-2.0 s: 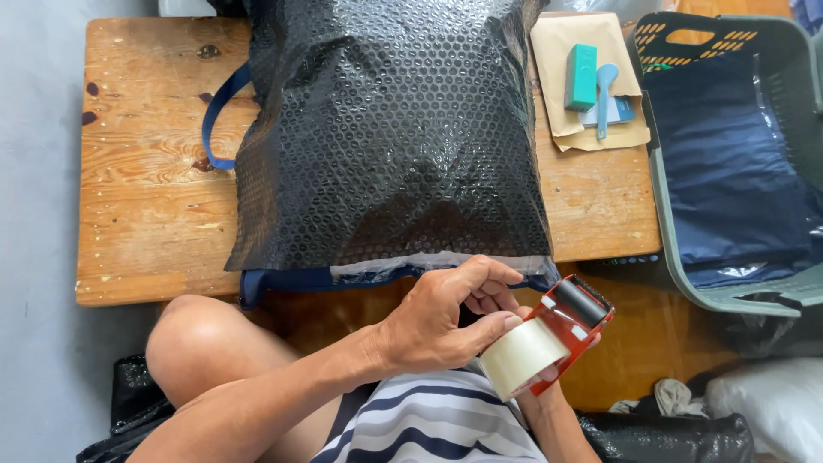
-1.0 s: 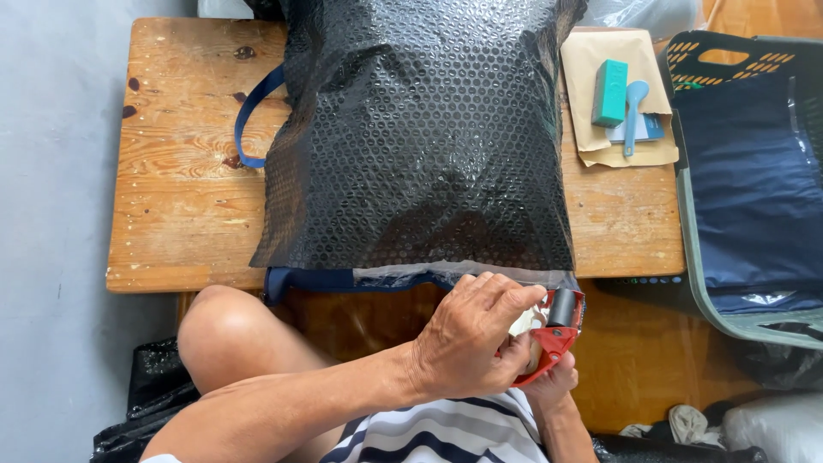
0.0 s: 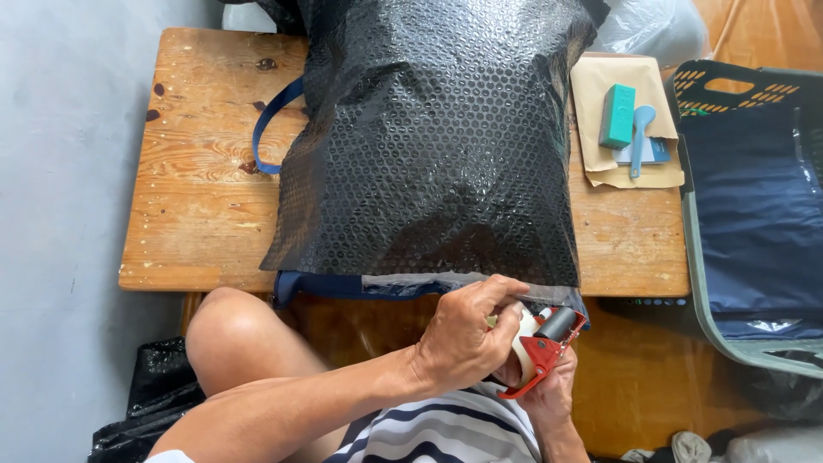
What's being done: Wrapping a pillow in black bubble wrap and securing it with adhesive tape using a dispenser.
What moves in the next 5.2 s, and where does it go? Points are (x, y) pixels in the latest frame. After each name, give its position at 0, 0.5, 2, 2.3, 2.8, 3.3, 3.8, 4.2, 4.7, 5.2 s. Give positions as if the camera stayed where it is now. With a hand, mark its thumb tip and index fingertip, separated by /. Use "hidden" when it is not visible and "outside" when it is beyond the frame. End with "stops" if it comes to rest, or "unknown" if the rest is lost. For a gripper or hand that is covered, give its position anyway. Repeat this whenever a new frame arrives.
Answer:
red tape dispenser with tape roll: (539, 346) (534, 350) (530, 351) (537, 352) (528, 359) (515, 369) (521, 377) (554, 364) (544, 356) (541, 355)
left hand: (514, 306)/(525, 289) (524, 319)/(498, 315) (500, 265)/(506, 275) (515, 324)/(510, 284) (509, 335)/(515, 282) (478, 324)/(519, 329) (486, 340)/(514, 344) (512, 347)/(530, 326) (508, 355)/(517, 322) (497, 341)/(502, 323)
right hand: (551, 378)/(525, 366) (546, 385)/(515, 378) (537, 400)/(515, 380) (544, 400)/(521, 382) (517, 415)/(549, 347) (506, 433)/(511, 390) (526, 439)/(528, 395) (605, 379)/(563, 403) (589, 370)/(548, 394) (580, 368)/(538, 394)

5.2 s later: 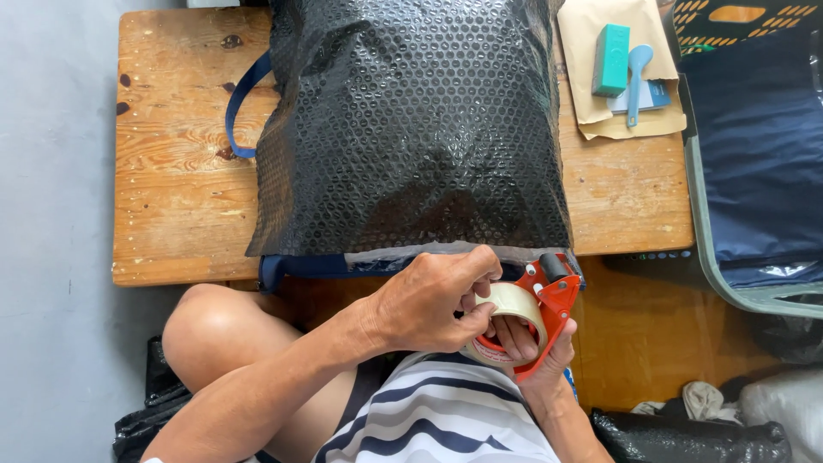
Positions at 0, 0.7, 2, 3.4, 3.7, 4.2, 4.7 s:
left hand: (482, 304)/(486, 285) (487, 294)/(482, 313) (464, 274)/(478, 276) (475, 261)/(469, 247) (476, 261)/(466, 245) (485, 263)/(469, 244) (488, 289)/(460, 250)
right hand: (574, 325)/(533, 354) (560, 321)/(523, 349) (572, 308)/(526, 324) (555, 349)/(543, 281) (551, 329)/(541, 287) (558, 343)/(526, 302) (542, 359)/(515, 351)

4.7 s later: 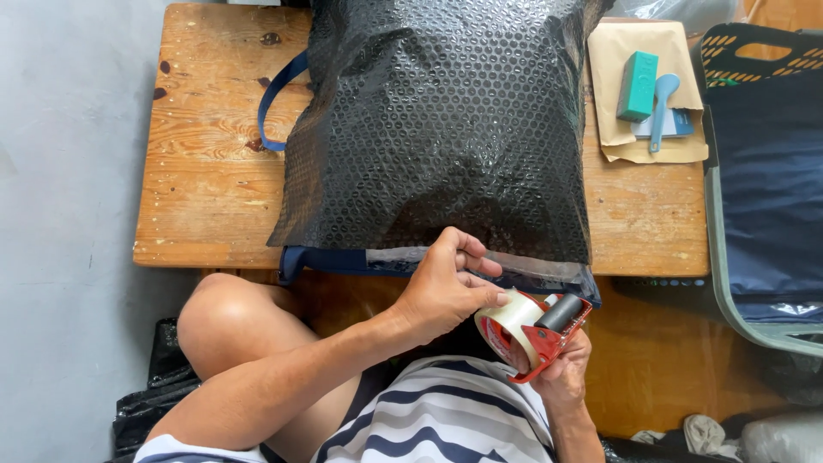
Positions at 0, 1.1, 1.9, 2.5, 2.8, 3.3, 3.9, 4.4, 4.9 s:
red tape dispenser with tape roll: (532, 332) (530, 336) (530, 329) (525, 325) (523, 325) (522, 328) (523, 338) (571, 347) (573, 355)
left hand: (507, 298)/(480, 258) (476, 283)/(495, 261) (508, 282)/(493, 267) (511, 269)/(490, 259) (513, 280)/(489, 253) (502, 284)/(501, 239) (520, 286)/(523, 248) (538, 307)/(555, 260) (530, 309)/(550, 263)
right hand: (556, 371)/(527, 362) (570, 332)/(552, 366) (561, 345)/(530, 356) (537, 349)/(518, 329) (532, 356)/(518, 332) (516, 360)/(515, 336) (540, 374)/(510, 356) (545, 441)/(542, 430) outside/(550, 453)

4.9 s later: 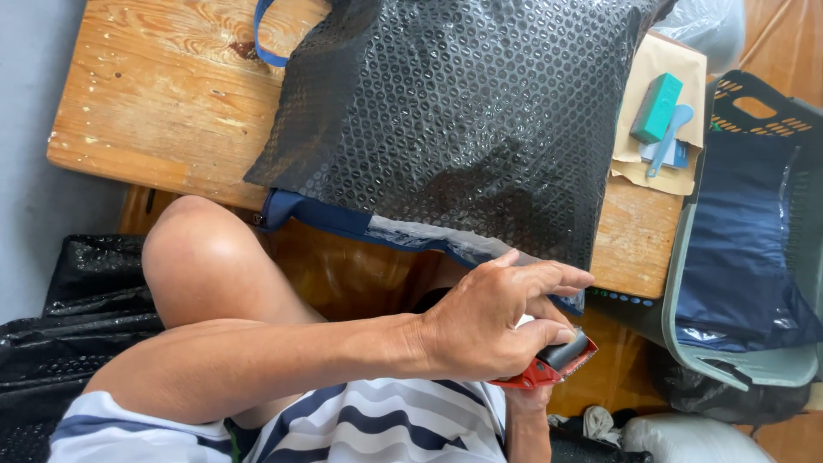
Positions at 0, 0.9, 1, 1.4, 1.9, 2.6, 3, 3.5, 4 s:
red tape dispenser with tape roll: (547, 361) (542, 341) (545, 343) (521, 328) (497, 316) (501, 316) (494, 314) (488, 313) (536, 349)
left hand: (564, 330)/(589, 284) (563, 314)/(590, 259) (562, 317)/(593, 262) (547, 295)/(570, 241) (556, 265)/(543, 203) (561, 301)/(555, 195) (552, 268)/(545, 190) (555, 278)/(553, 198) outside
right hand: (486, 447)/(485, 436) (492, 392)/(494, 384) (494, 381)/(496, 374) (491, 344)/(492, 344) (488, 337)/(487, 324) (488, 329)/(495, 337) (483, 329)/(487, 337) (482, 327)/(483, 328) (518, 355)/(529, 347)

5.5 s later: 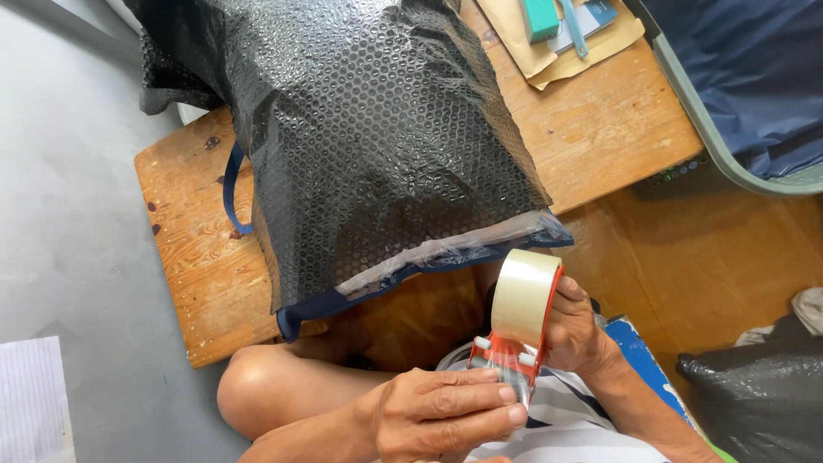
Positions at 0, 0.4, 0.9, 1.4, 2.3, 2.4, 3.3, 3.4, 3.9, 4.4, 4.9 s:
red tape dispenser with tape roll: (519, 325) (518, 331) (492, 302) (481, 297) (500, 296) (510, 255) (597, 102) (595, 109) (604, 118) stops
piece of clear tape: hidden hidden hidden hidden hidden hidden (317, 174) (315, 176) (308, 179) (319, 189) (341, 197)
left hand: (485, 436)/(511, 417) (479, 439)/(482, 424) (448, 316)/(428, 271) (419, 260)/(405, 219) (459, 300)/(474, 271) (509, 378)/(555, 370) (223, 202)/(282, 140) (212, 207)/(278, 137) (199, 224)/(268, 137) (218, 234)/(266, 141) (258, 272)/(278, 150)
right hand: (531, 331)/(512, 302) (529, 350)/(520, 314) (481, 353)/(493, 299) (469, 322)/(484, 305) (477, 304)/(489, 310) (512, 272)/(490, 261) (566, 114)/(626, 83) (573, 105)/(636, 69) (311, 161)/(315, 146) (338, 163)/(347, 158) (368, 185)/(376, 178)

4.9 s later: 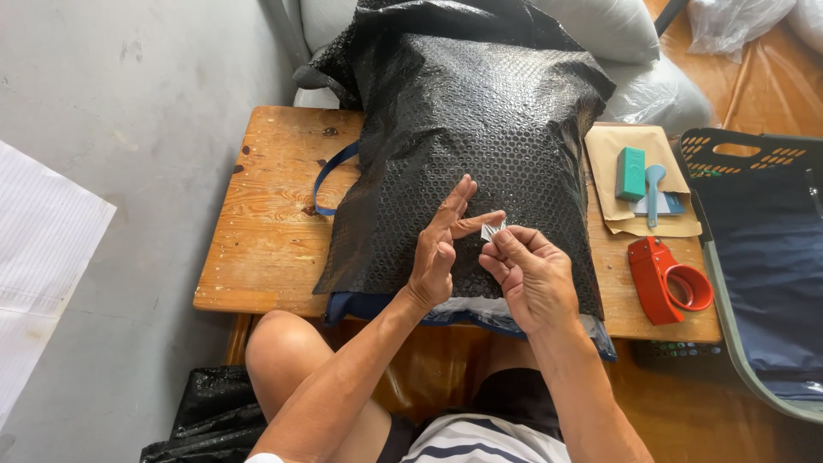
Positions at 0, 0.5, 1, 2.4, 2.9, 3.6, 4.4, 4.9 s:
piece of clear tape: (492, 231) (516, 264) (514, 311) (503, 312) (500, 307) (501, 303) (499, 305) hidden
left hand: (439, 251)/(469, 175) (475, 234)/(485, 185) (500, 282)/(508, 237) (458, 271)/(520, 274) (465, 284)/(516, 275) (509, 289)/(522, 271) (512, 287)/(515, 267) (507, 290)/(513, 272)
right hand: (504, 234)/(506, 232) (527, 273)/(532, 263) (519, 324)/(538, 319) (504, 350)/(506, 349) (503, 341)/(508, 334) (505, 328)/(510, 323) (517, 331)/(520, 322) (508, 350)/(513, 349)

